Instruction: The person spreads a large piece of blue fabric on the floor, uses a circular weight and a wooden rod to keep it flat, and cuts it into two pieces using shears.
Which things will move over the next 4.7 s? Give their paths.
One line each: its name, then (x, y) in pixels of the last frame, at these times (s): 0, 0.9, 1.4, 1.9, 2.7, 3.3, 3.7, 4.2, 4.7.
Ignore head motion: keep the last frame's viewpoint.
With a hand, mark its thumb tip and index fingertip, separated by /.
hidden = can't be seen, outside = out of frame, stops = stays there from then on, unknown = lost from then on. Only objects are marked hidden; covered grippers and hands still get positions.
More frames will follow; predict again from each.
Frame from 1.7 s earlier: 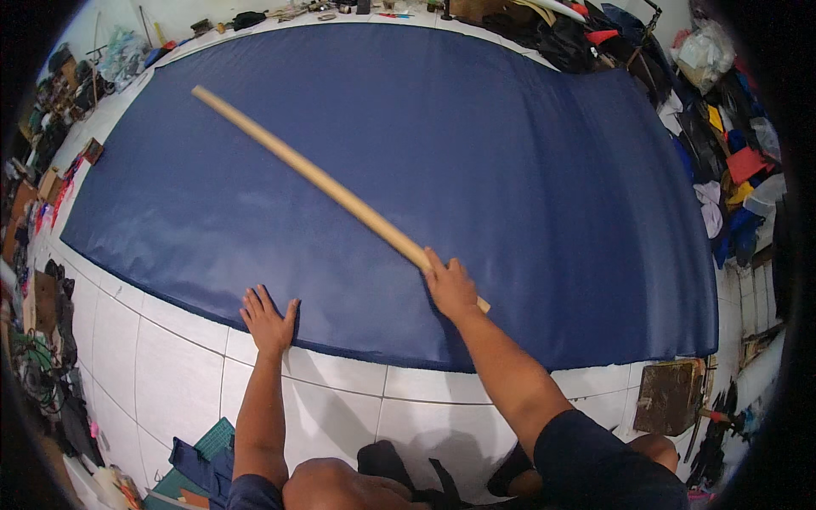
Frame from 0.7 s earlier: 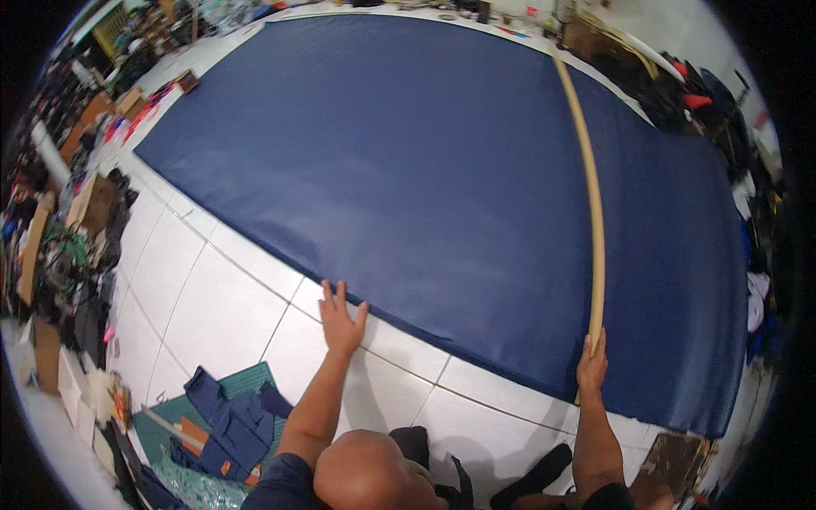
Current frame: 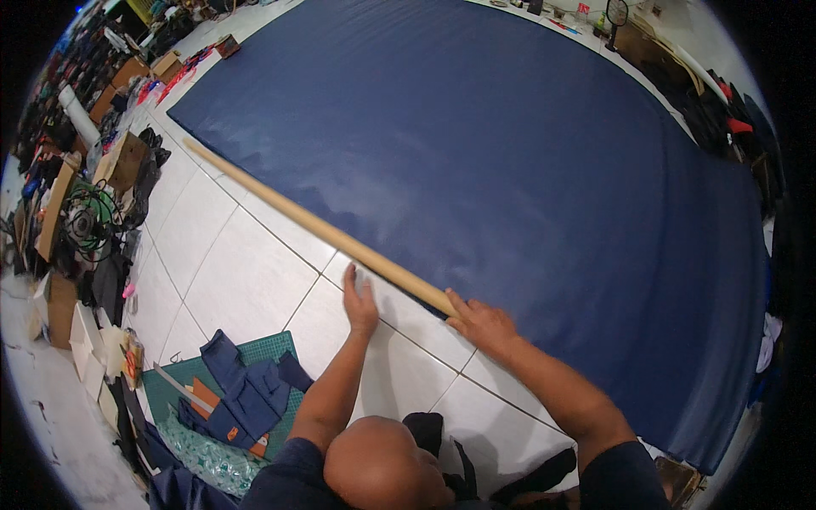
long wooden rod: (319, 228) (319, 278) stops
black-handled shears: hidden (606, 496) (606, 496) (606, 496) (623, 485) (642, 452) (643, 448) (631, 444) (601, 420)
large blue fabric: (491, 178) (491, 178) (583, 259) (629, 253) (630, 244) (629, 306) (635, 303) (631, 301) (643, 300)
left hand: (370, 282)/(354, 266) (416, 269)/(396, 238) (416, 267)/(408, 236) (559, 389)/(573, 361) (572, 404)/(579, 396) (579, 409)/(589, 401) (579, 412)/(591, 402) (567, 416)/(589, 401) (564, 421)/(586, 402)
right hand: (450, 326)/(452, 294) (524, 383)/(544, 350) (635, 425)/(646, 405) (590, 429)/(598, 420) (583, 485)/(589, 481) (611, 488)/(617, 475) (613, 484)/(615, 470) (602, 470)/(600, 466) (575, 431)/(564, 441)

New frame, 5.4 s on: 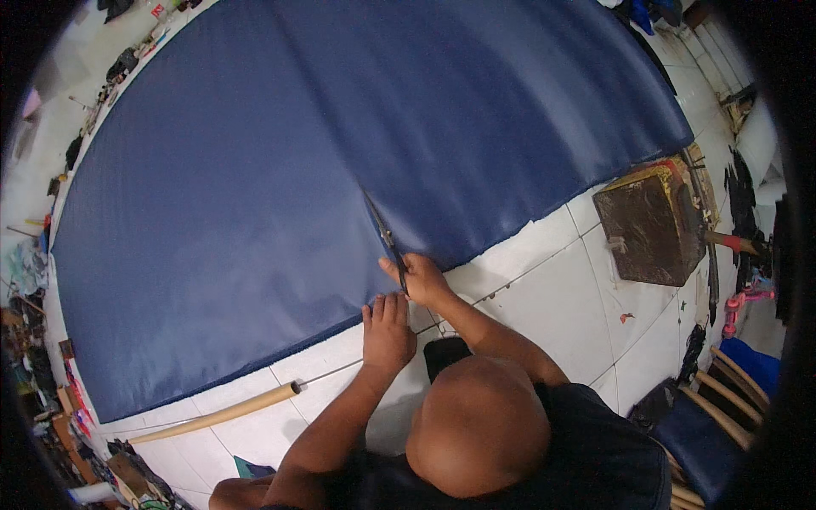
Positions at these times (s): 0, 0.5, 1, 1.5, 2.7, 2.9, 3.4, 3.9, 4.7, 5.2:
black-handled shears: (388, 238) (365, 184) (334, 134) (312, 86) (289, 46) (276, 22) (276, 17) (276, 20) outside outside
large blue fabric: (306, 159) (302, 135) (305, 148) (316, 143) (284, 92) (283, 87) (270, 60) (282, 84) (283, 110) (291, 127)
left hand: (406, 330)/(399, 294) (409, 330)/(403, 293) (413, 339)/(404, 301) (415, 347)/(409, 311) (321, 143)/(293, 132) (323, 146)/(295, 135) (267, 77)/(256, 82) (262, 44)/(245, 42) (268, 53)/(251, 51) (267, 52)/(251, 51)
right hand: (382, 263)/(404, 279) (356, 206)/(376, 233) (326, 151)/(349, 173) (301, 100)/(321, 120) (293, 72)/(306, 87) (276, 44)/(291, 56) (272, 37)/(284, 53) (274, 41)/(287, 53) outside/(259, 2) (274, 10)/(289, 15)

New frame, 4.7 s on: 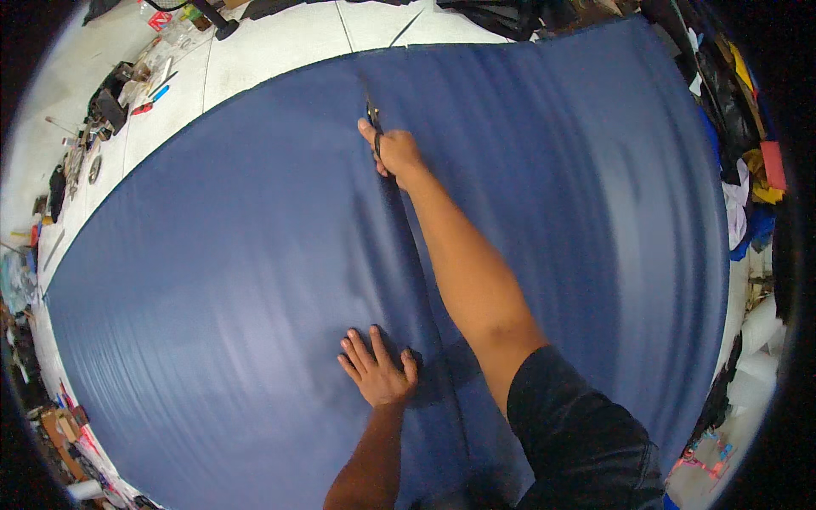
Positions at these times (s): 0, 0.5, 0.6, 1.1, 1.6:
black-handled shears: (374, 120) (445, 231) (516, 334) (535, 403) (544, 425)
left hand: (404, 352)/(371, 329) (403, 351)/(370, 329) (405, 349)/(372, 326) (395, 329)/(355, 305) outside
right hand: (357, 126)/(376, 151) (425, 258)/(442, 255) (488, 363)/(510, 345) (513, 424)/(542, 414) (527, 449)/(547, 438)

